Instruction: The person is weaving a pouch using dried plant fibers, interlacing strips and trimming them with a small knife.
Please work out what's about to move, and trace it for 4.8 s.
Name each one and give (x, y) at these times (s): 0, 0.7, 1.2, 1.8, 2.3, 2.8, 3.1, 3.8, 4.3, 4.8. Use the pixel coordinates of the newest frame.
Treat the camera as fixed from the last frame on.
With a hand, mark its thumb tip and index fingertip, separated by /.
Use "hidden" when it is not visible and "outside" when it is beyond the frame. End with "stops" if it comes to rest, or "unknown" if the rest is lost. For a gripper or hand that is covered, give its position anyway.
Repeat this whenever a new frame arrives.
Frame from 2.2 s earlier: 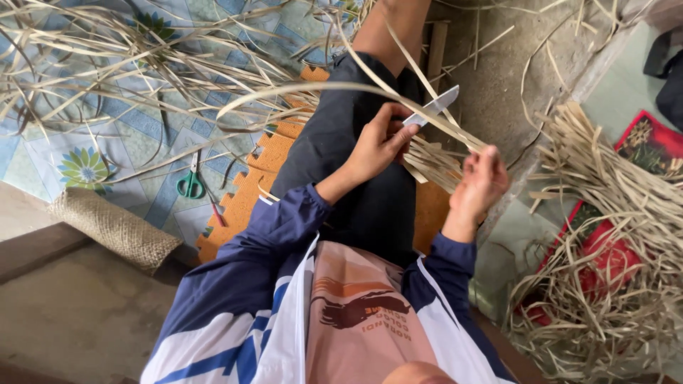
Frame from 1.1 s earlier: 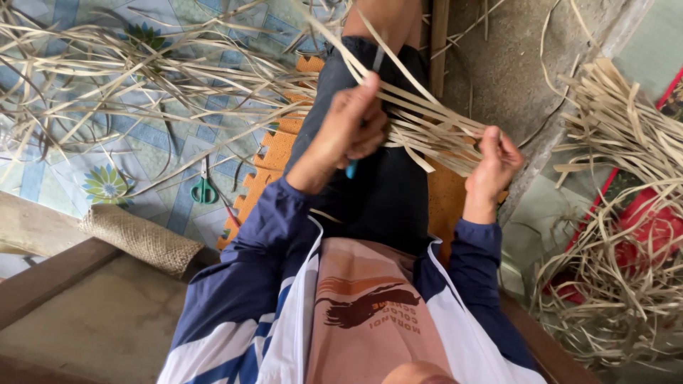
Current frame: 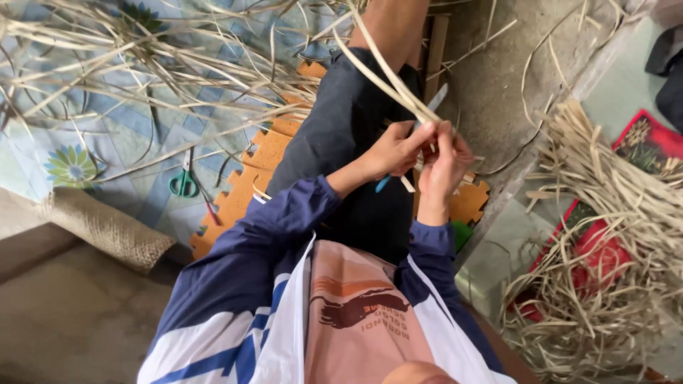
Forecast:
small knife with blue handle: (418, 126) (429, 119) (345, 110) (429, 117) (431, 138) (428, 122) (433, 131) (358, 105) (401, 124) (395, 125)
small bunch of dried fiber strips: (400, 94) (388, 105) (425, 108) (392, 100) (406, 113) (393, 111) (396, 113) (396, 120) (368, 114) (395, 123)
left hand: (428, 123)/(421, 147) (441, 127)/(418, 157) (372, 65)/(364, 97) (438, 126)/(426, 149) (436, 147)/(432, 159) (434, 126)/(422, 158) (432, 127)/(419, 168) (353, 96)/(367, 113) (407, 118)/(393, 161) (394, 112)/(380, 150)
right hand: (452, 123)/(445, 131) (451, 136)/(442, 140) (517, 177)/(511, 185) (456, 143)/(443, 154) (474, 148)/(465, 154) (462, 146)/(454, 150) (471, 141)/(460, 151) (518, 148)/(513, 140) (465, 138)/(455, 140) (507, 151)/(496, 163)

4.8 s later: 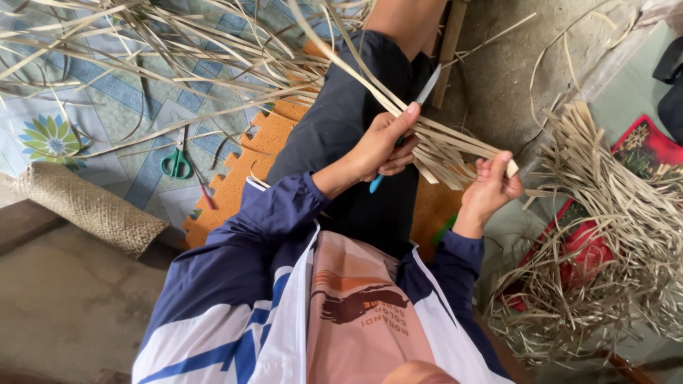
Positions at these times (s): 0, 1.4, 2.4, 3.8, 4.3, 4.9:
small knife with blue handle: (411, 117) (399, 108) (396, 89) (436, 105) (348, 121) (431, 123)
small bunch of dried fiber strips: (406, 113) (387, 88) (389, 84) (395, 84) (425, 86) (401, 79)
left hand: (412, 104)/(392, 142) (408, 125)/(393, 125) (393, 103)/(393, 122) (437, 113)/(412, 147) (382, 31)/(353, 90) (445, 115)/(425, 144)
right hand: (511, 152)/(499, 164) (418, 119)/(411, 125) (415, 127)/(412, 135) (445, 87)/(432, 119) (529, 100)/(508, 138) (480, 88)/(456, 128)

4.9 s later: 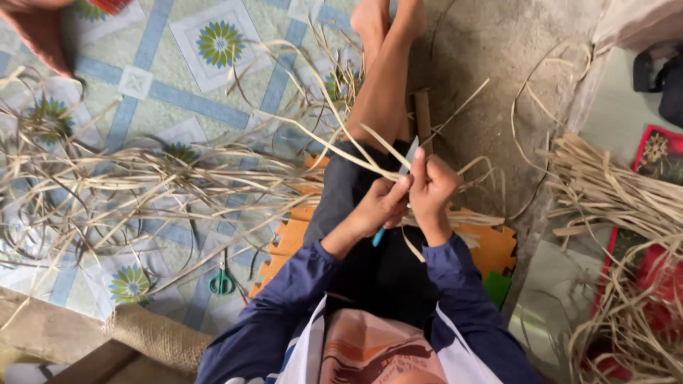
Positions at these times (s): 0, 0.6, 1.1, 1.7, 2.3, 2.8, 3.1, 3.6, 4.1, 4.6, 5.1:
small knife with blue handle: (399, 183) (317, 179) (395, 207) (386, 178) (240, 137) (425, 223) (430, 212) (441, 190) (440, 188) (398, 182) (356, 210)
small bunch of dried fiber strips: (363, 160) (399, 174) (390, 161) (461, 145) (460, 154) (425, 160) (417, 165) (409, 155) (404, 161) (403, 177) (402, 174)
left hand: (405, 174)/(403, 202) (324, 152)/(330, 167) (403, 223)/(402, 199) (394, 178)/(397, 174) (218, 110)/(226, 128) (426, 227)/(424, 228) (429, 222)/(432, 218) (441, 210)/(442, 215) (441, 198)/(441, 221) (397, 171)/(385, 207) (344, 161)/(357, 180)
right hand: (422, 147)/(421, 182) (529, 179)/(514, 199) (439, 153)/(431, 183) (536, 159)/(525, 190) (566, 172)/(551, 196) (495, 179)/(476, 206) (475, 190)/(458, 216) (463, 187)/(444, 200) (456, 186)/(440, 198) (482, 171)/(477, 207) (494, 169)/(481, 204)

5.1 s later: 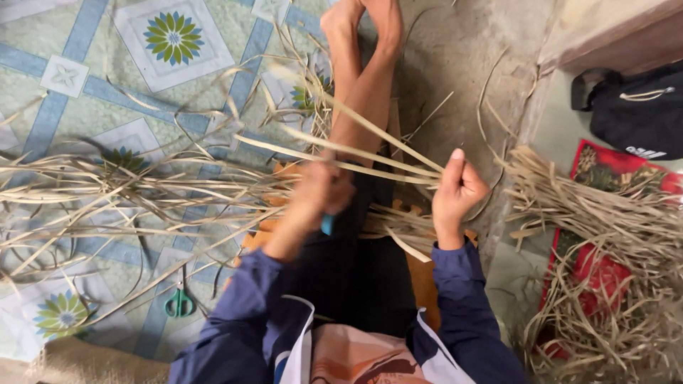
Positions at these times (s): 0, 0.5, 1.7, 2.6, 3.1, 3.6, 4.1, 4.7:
small knife with blue handle: (329, 197) (379, 218) (368, 193) (190, 132) (353, 159) (337, 179) (225, 164) (354, 163)
small bunch of dried fiber strips: (374, 160) (368, 166) (379, 190) (395, 95) (309, 140) (318, 137) (310, 133) (315, 151)
left hand: (315, 147)/(328, 167) (374, 199)/(381, 220) (367, 181)/(367, 209) (193, 120)/(229, 155) (357, 152)/(366, 174) (336, 147)/(343, 174) (218, 120)/(223, 148) (358, 158)/(357, 191)
right hand: (459, 154)/(448, 187) (413, 166)/(407, 198) (427, 174)/(431, 203) (471, 106)/(463, 138) (367, 133)/(370, 153) (378, 139)/(382, 156) (406, 141)/(411, 161) (375, 153)/(378, 165)

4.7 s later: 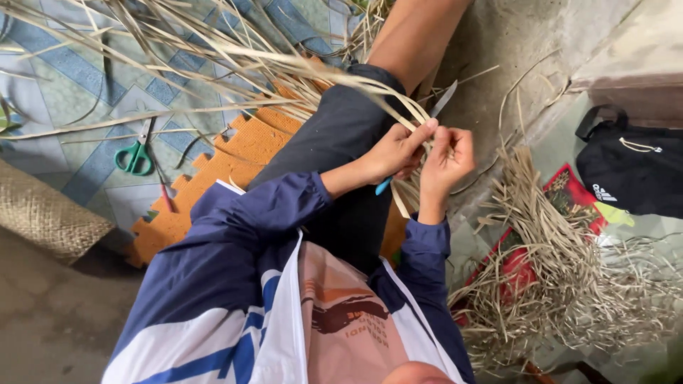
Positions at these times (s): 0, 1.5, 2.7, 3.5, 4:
small knife with blue handle: (425, 126) (421, 167) (460, 1) (435, 177) (430, 142)
small bunch of dried fiber strips: (384, 91) (406, 123) (462, 85) (439, 102) (430, 109)
left hand: (433, 123)/(411, 156) (438, 169)/(424, 176) (448, 13)/(434, 48) (456, 152)/(443, 174) (440, 132)/(431, 154)
right hand: (445, 125)/(439, 137) (466, 143)/(450, 159) (484, 154)/(489, 170) (487, 136)/(464, 152) (459, 142)/(446, 161)

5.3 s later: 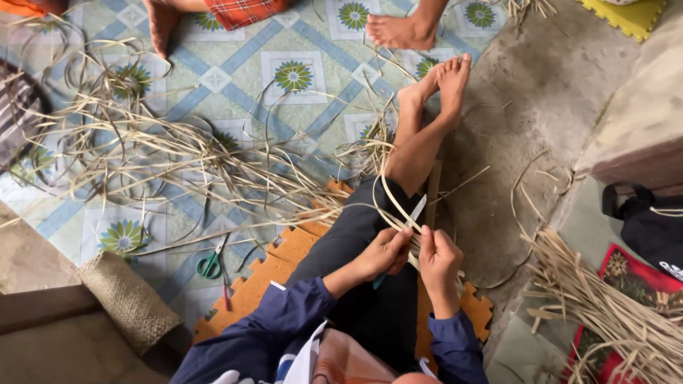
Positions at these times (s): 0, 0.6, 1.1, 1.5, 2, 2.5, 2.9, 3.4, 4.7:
small knife with blue handle: (407, 228) (406, 227) (420, 222) (424, 233) (316, 142) (406, 200) (415, 200) (393, 213) (415, 206)
small bunch of dried fiber strips: (393, 208) (413, 207) (407, 206) (403, 226) (400, 185) (382, 189) (396, 187) (413, 190) (405, 205)
left hand: (411, 225)/(403, 252) (408, 224)/(410, 242) (420, 231)/(400, 256) (422, 233)/(405, 255) (323, 118)/(331, 148) (413, 206)/(399, 236) (416, 205)/(408, 225) (416, 183)/(395, 204) (414, 212)/(407, 229)
right hand: (423, 228)/(424, 247) (424, 225)/(423, 231) (417, 243)/(415, 250) (432, 256)/(431, 273) (465, 249)/(460, 264) (416, 217)/(408, 227) (419, 216)/(413, 225) (442, 215)/(441, 229) (414, 221)/(408, 224)

